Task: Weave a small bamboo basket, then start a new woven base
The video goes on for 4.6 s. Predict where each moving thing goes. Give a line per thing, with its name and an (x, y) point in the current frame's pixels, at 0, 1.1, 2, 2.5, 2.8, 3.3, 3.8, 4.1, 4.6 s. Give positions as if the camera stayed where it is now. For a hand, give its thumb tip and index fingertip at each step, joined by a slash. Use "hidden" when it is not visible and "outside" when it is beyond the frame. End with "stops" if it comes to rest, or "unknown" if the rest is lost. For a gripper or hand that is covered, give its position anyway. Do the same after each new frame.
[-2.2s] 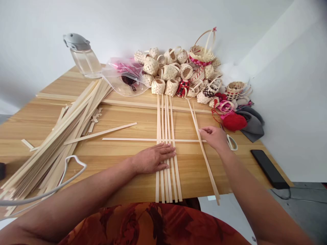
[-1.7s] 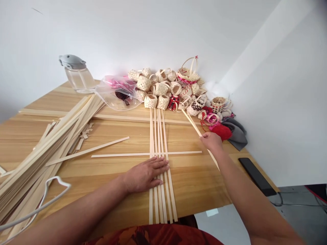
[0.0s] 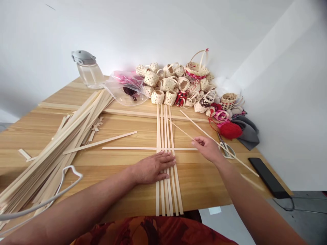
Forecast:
thin bamboo strip: (211, 151) (189, 158) (193, 158) (219, 159) (216, 160) (216, 160) (211, 156) stops
right hand: (192, 143)/(191, 141) (178, 158)/(171, 145) (176, 154)/(173, 143) (195, 142)/(189, 137) (191, 143)/(187, 140) (191, 144)/(187, 142) (178, 130)/(178, 127) (173, 128)/(172, 128) (177, 128)/(177, 129)

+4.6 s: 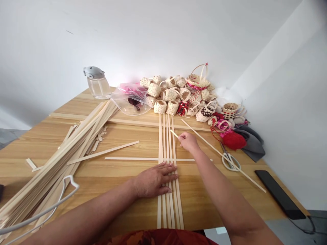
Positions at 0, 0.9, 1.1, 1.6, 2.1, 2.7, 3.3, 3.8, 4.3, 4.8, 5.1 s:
thin bamboo strip: (214, 170) (211, 160) (215, 158) (209, 156) (205, 156) (191, 153) stops
right hand: (180, 138)/(179, 140) (175, 138)/(175, 138) (174, 138)/(175, 138) (173, 136)/(173, 137) (172, 135)/(170, 134) (160, 115)/(160, 116) (159, 114)/(159, 115) (160, 116)/(157, 114) (163, 117)/(158, 115) (160, 116)/(157, 115) (161, 115)/(159, 114)

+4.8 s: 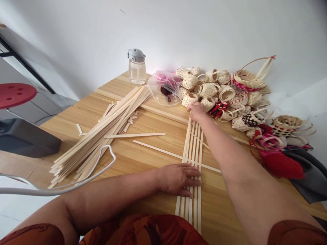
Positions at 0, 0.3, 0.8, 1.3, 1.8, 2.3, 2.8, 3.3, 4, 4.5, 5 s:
thin bamboo strip: (231, 165) (231, 165) (231, 165) (231, 165) (231, 165) (231, 165) (231, 165) (242, 174) (243, 174) (240, 174) (237, 178)
right hand: (191, 113)/(187, 110) (191, 112)/(189, 110) (192, 112)/(187, 109) (193, 111)/(188, 107) (191, 146)/(184, 144) (192, 152)/(182, 147) (193, 152)/(182, 147) (213, 150)/(208, 148) (194, 139)/(188, 132) (190, 136)/(187, 132) (189, 138)/(186, 135)

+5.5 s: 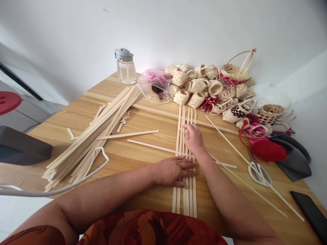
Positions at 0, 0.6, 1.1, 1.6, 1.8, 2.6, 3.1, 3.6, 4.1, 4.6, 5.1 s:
thin bamboo strip: (225, 167) (221, 158) (211, 149) (199, 147) (194, 147) (182, 145) stops
flat bamboo strip: (128, 135) (128, 135) (128, 135) (128, 135) (128, 135) (128, 135) (128, 135) (144, 123) (163, 145) (167, 148) (168, 147)
right hand: (188, 131)/(181, 126) (207, 149)/(204, 144) (203, 147)/(197, 144) (202, 148)/(196, 147) (205, 151)/(201, 148) (204, 149)/(197, 148) (165, 135)/(162, 135) (160, 127)/(158, 127) (173, 145)/(172, 146) (177, 148)/(177, 148) (178, 148)/(177, 149)

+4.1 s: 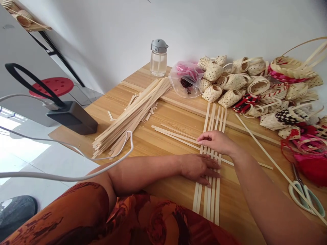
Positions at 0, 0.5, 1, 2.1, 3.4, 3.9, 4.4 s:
flat bamboo strip: (190, 140) (193, 144) (194, 143) (169, 146) stops
right hand: (199, 143)/(198, 143) (203, 145)/(203, 146) (204, 146)/(203, 147) (196, 139)/(189, 139) (236, 155)/(234, 155) (230, 153)/(228, 155) (230, 153)/(228, 154)

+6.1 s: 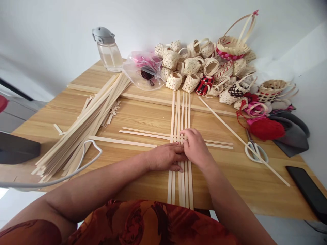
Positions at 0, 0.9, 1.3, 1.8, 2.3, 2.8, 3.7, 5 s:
thin bamboo strip: (176, 137) (182, 139) (183, 140) (183, 139) (184, 138) (184, 139) (182, 140) (183, 143)
left hand: (183, 172)/(190, 160) (178, 143)/(180, 139) (179, 142)/(181, 138) (179, 142)/(179, 135) (175, 142)/(178, 137) (175, 141)/(179, 139) (177, 141)/(177, 138) (182, 156)/(181, 140)
right hand: (187, 140)/(179, 134) (187, 141)/(183, 138) (185, 140)/(184, 138) (186, 140)/(184, 138) (186, 140)/(183, 138) (186, 140)/(183, 137) (186, 140)/(183, 138) (180, 151)/(183, 138)

